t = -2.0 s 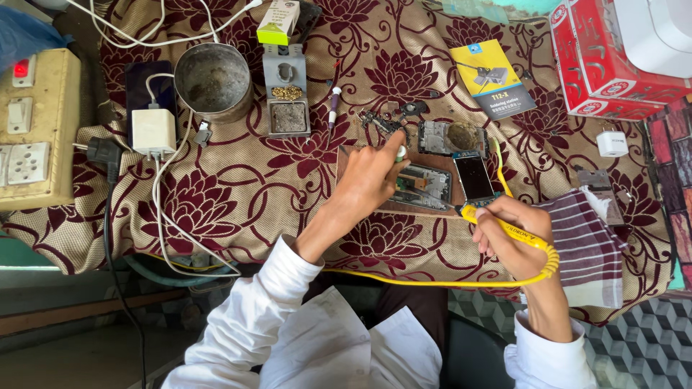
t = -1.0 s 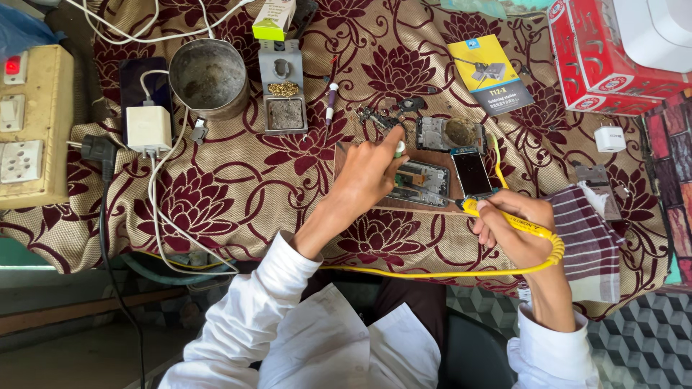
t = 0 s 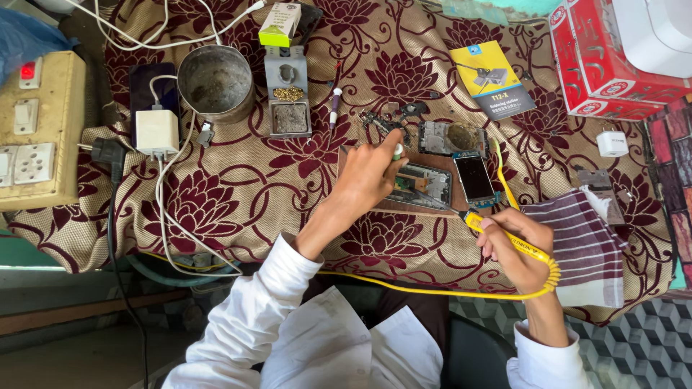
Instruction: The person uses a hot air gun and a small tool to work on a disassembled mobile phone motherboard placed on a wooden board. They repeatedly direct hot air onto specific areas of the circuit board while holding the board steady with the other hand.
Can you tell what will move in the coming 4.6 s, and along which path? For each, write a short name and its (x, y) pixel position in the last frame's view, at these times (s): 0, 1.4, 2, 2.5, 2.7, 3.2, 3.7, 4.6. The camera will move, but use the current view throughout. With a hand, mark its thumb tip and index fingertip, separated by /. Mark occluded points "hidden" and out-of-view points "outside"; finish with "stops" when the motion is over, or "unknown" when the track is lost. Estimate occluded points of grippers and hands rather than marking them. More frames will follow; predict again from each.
yellow soldering iron: (492, 229) (490, 229) (490, 229) (485, 233) (484, 232) (481, 229) stops
right hand: (489, 225)/(482, 228) (485, 221)/(478, 226) (484, 224)/(479, 226) (479, 229)/(476, 229) (478, 227)/(475, 231) (472, 223)/(470, 228) (467, 233)/(469, 229) (465, 232)/(468, 232)

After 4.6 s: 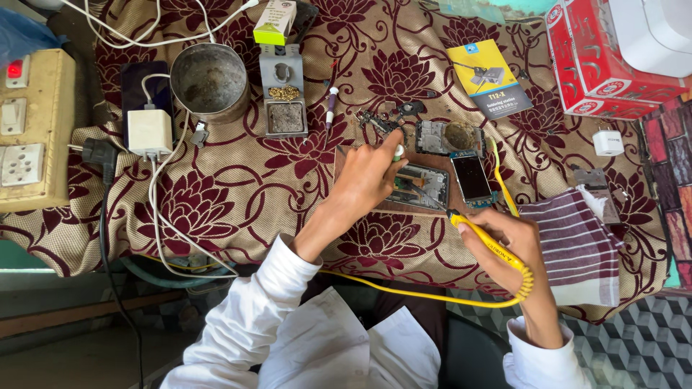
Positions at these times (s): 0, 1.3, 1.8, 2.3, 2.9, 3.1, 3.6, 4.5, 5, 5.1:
yellow soldering iron: (475, 230) (478, 217) (476, 230) (478, 234) (489, 245) (485, 246) (479, 242) (487, 237) stops
right hand: (463, 231)/(466, 232) (470, 211)/(465, 212) (465, 222)/(466, 230) (468, 230)/(467, 228) (485, 244)/(486, 231) (481, 240)/(481, 234) (476, 238)/(475, 237) (479, 241)/(478, 227) (480, 244)/(482, 232) (481, 242)/(482, 234)

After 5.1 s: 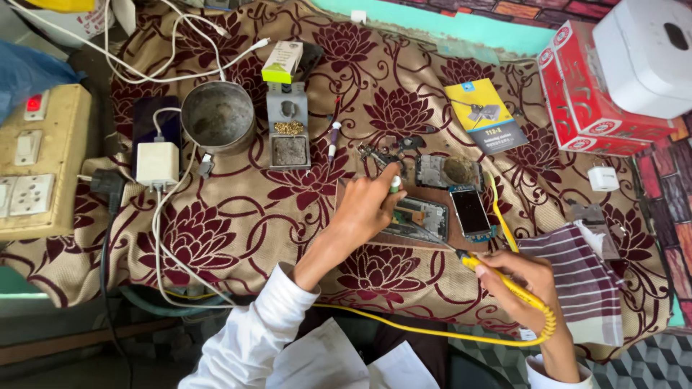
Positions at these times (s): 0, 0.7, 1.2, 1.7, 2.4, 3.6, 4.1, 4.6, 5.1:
yellow soldering iron: (487, 271) (492, 260) (494, 257) (489, 257) (489, 251) (480, 258) (484, 271) (477, 273) (470, 280)
right hand: (481, 272)/(482, 264) (483, 255)/(482, 261) (489, 249)/(490, 265) (480, 254)/(478, 253) (484, 243)/(482, 255) (470, 260)/(471, 257) (478, 268)/(476, 265) (471, 268)/(471, 267) (463, 274)/(468, 274)

